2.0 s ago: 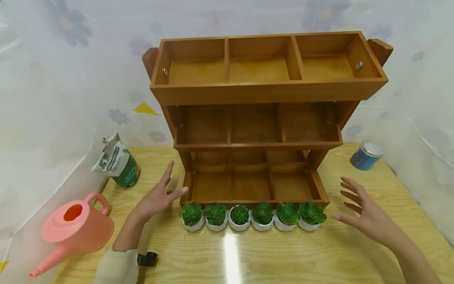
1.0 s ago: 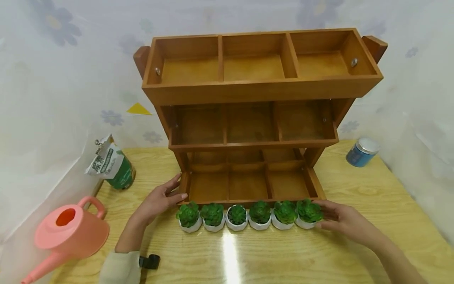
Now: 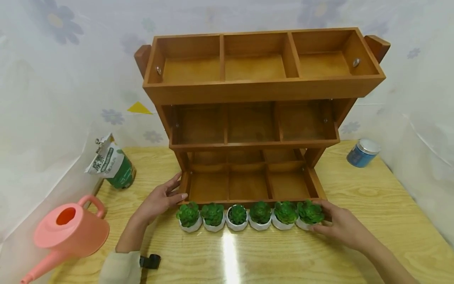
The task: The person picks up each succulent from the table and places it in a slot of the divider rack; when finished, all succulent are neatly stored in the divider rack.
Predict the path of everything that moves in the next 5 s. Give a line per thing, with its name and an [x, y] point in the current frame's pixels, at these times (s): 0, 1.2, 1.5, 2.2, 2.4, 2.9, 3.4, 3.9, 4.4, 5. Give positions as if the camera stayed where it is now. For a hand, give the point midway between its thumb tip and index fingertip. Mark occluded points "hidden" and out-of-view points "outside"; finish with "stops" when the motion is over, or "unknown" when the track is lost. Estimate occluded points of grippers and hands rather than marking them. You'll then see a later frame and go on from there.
succulent in white pot: [309, 215] [320, 198] [317, 191] [308, 181] [304, 179] [296, 177] [289, 178] stops
right hand: [310, 216] [324, 199] [320, 190] [312, 180] [308, 178] [300, 177] [293, 176] [292, 178] [295, 177] [303, 178]

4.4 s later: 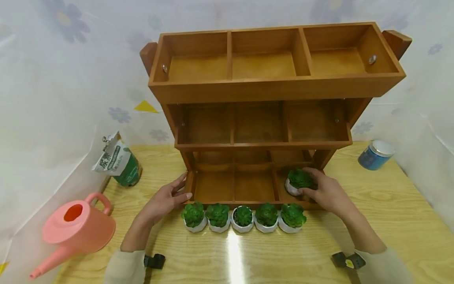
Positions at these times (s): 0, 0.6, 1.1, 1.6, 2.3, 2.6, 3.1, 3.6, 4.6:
succulent in white pot: [292, 218] [292, 218] [292, 218] [292, 218] [291, 220] [292, 222] [296, 221] [300, 209] [289, 192]
right hand: [303, 178] [311, 180] [322, 200] [310, 218] [297, 218] [294, 221] [298, 220] [304, 207] [293, 191]

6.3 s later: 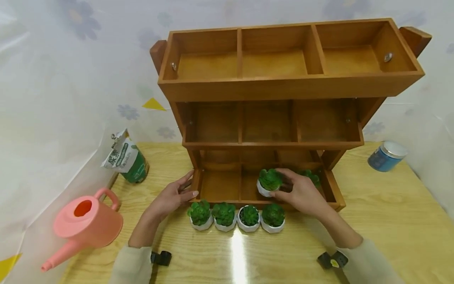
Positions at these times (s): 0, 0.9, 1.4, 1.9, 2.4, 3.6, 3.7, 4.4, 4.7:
succulent in white pot: [269, 183] [258, 184] stops
right hand: [274, 182] [263, 182] [262, 181] [262, 180] [269, 177] [292, 209] [292, 210] [281, 215] [275, 220]

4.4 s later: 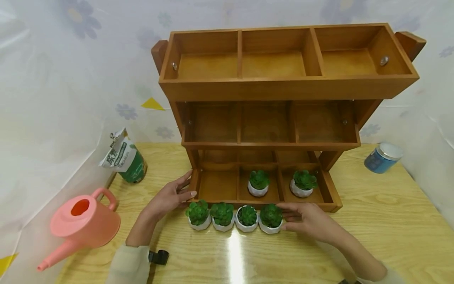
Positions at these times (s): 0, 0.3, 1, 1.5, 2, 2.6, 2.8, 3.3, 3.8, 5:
succulent in white pot: [270, 219] [271, 222] [271, 223] [276, 219] [277, 209] [273, 199] [268, 196] [255, 188] [238, 183] [217, 183]
right hand: [279, 216] [273, 220] [269, 223] [276, 219] [279, 210] [275, 199] [271, 196] [257, 189] [240, 182] [217, 183]

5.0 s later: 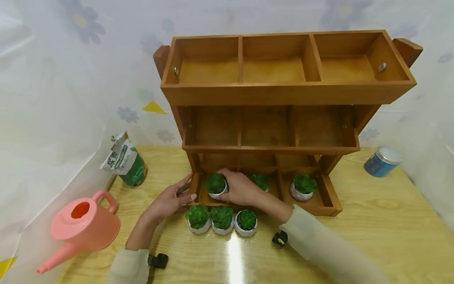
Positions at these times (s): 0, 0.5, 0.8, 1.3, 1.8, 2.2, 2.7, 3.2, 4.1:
right hand: [217, 186] [216, 188] [217, 184] [230, 182] [247, 189] [256, 197] [261, 212] [256, 219] [249, 225]

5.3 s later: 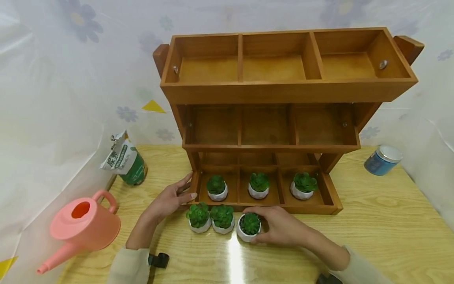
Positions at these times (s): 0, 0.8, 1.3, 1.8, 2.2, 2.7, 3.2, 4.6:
spiky succulent in white pot: [249, 226] [266, 210] [285, 190] [297, 178] [309, 166] [330, 139] [327, 124] [322, 133]
right hand: [247, 226] [265, 209] [285, 191] [298, 179] [311, 167] [331, 142] [328, 123] [321, 130]

